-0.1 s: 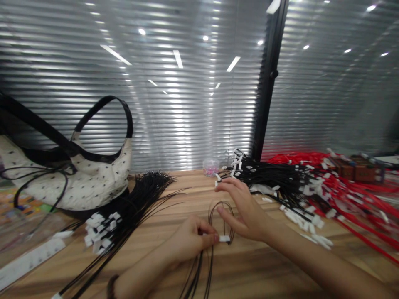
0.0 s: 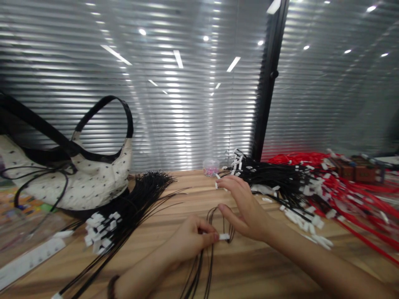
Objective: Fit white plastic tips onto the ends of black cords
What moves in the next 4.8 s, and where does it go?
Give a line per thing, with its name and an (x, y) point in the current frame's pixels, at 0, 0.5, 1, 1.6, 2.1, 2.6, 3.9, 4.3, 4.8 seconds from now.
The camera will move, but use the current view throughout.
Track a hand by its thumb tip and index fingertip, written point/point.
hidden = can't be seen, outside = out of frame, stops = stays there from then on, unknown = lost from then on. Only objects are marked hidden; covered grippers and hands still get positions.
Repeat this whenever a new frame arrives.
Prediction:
black cord bundle with white plastic tip: (211, 243) (202, 228) (202, 228) (198, 226) (198, 227) (200, 229) stops
left hand: (223, 234)/(219, 246) (212, 214)/(207, 227) (211, 213)/(209, 224) (207, 210)/(204, 220) (204, 211)/(204, 219) (206, 212)/(205, 220) (209, 213)/(207, 223) stops
right hand: (224, 206)/(217, 188) (209, 228)/(208, 238) (208, 228)/(207, 238) (237, 205)/(235, 205) (265, 166)/(263, 168) (215, 222)/(216, 235) (216, 218)/(219, 224) stops

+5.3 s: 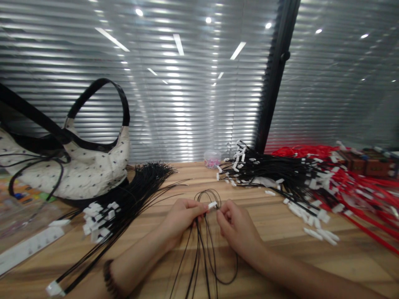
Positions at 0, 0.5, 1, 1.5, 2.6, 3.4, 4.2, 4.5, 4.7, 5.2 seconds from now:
black cord bundle with white plastic tip: (202, 221) (202, 223) (202, 224) (197, 214) (199, 225) stops
left hand: (212, 206)/(209, 216) (212, 209)/(210, 218) (213, 210)/(210, 220) (202, 197)/(204, 201) (213, 212)/(209, 224) stops
right hand: (220, 212)/(221, 220) (220, 214)/(220, 220) (219, 214)/(219, 220) (216, 223)/(220, 226) (218, 230)/(206, 228) (223, 235)/(224, 242) (216, 247)/(218, 249) (231, 255)/(232, 259) (235, 260)/(236, 262) (240, 274)/(238, 279)

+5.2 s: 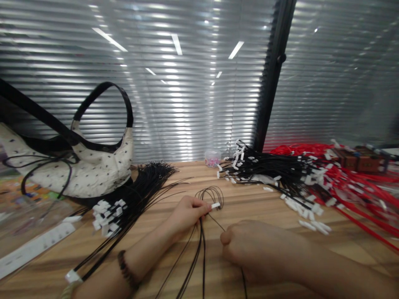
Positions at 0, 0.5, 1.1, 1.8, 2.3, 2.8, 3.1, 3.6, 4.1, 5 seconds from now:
black cord bundle with white plastic tip: (203, 222) (202, 224) (200, 220) (200, 214) (199, 213) (201, 216) (202, 217) (202, 216) (203, 214) (203, 219)
left hand: (215, 206)/(211, 216) (214, 206)/(209, 217) (210, 201)/(208, 209) (206, 197)/(206, 202) (206, 196)/(206, 200) (211, 200)/(210, 209) (213, 202)/(211, 211) (213, 202)/(211, 209) (212, 199)/(211, 210) (215, 204)/(213, 213)
right hand: (240, 261)/(239, 266) outside (220, 211)/(220, 211) (221, 215)/(220, 225) (222, 212)/(222, 222) (217, 208)/(219, 208) (218, 208)/(221, 214) (220, 205)/(224, 215) stops

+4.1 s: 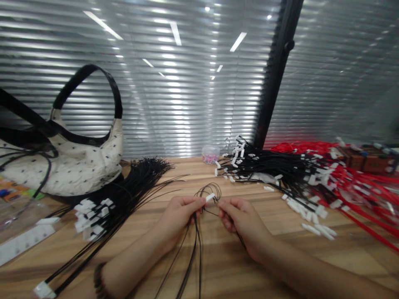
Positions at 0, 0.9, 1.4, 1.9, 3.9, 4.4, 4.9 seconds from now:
black cord bundle with white plastic tip: (198, 217) (198, 222) (194, 211) (208, 242) (189, 231) (187, 227) (193, 216)
left hand: (208, 200)/(207, 211) (211, 205)/(210, 216) (201, 191)/(202, 194) (215, 228)/(217, 234) (200, 203)/(201, 206) (199, 202)/(198, 206) (204, 197)/(202, 198)
right hand: (218, 203)/(221, 214) (217, 203)/(221, 216) (213, 220)/(214, 235) unknown

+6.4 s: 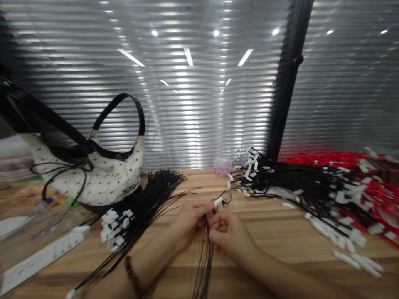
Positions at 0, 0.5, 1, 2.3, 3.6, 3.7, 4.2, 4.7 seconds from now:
black cord bundle with white plastic tip: (209, 224) (210, 225) (209, 227) (210, 230) (211, 229) (212, 230) (211, 228) (209, 214)
left hand: (216, 205)/(218, 211) (216, 205)/(216, 213) (218, 210)/(213, 216) (219, 210)/(215, 218) (220, 212)/(216, 220) (220, 212)/(217, 221) (219, 211)/(219, 219) (217, 194)/(218, 202)
right hand: (211, 234)/(208, 228) (216, 229)/(214, 222) (276, 173)/(265, 172) (220, 224)/(224, 239) (222, 221)/(226, 227) (222, 222)/(225, 228) (220, 220)/(224, 226) (233, 227)/(227, 229)

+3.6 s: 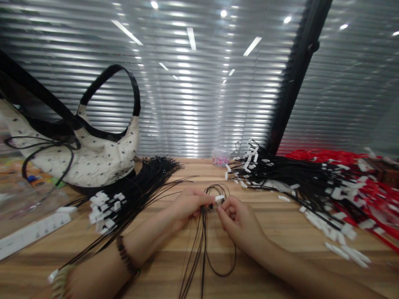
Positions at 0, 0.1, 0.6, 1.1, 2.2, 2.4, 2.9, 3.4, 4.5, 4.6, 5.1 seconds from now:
black cord bundle with white plastic tip: (206, 217) (207, 218) (207, 216) (206, 202) (207, 216) stops
left hand: (216, 201)/(212, 209) (216, 201)/(213, 209) (216, 200)/(215, 208) (216, 182)/(216, 190) (219, 202)/(218, 212) (217, 200)/(217, 209) (217, 197)/(214, 207) (214, 197)/(208, 203) (215, 194)/(208, 199) (214, 194)/(209, 199) (214, 197)/(210, 205)
right hand: (218, 209)/(222, 216) (218, 210)/(221, 217) (216, 208)/(220, 215) (229, 216)/(223, 217) (209, 213)/(208, 223) (214, 221)/(211, 219) (286, 175)/(268, 172) (224, 207)/(229, 220) (223, 215)/(229, 228) (221, 213)/(225, 225) (219, 208)/(220, 213)

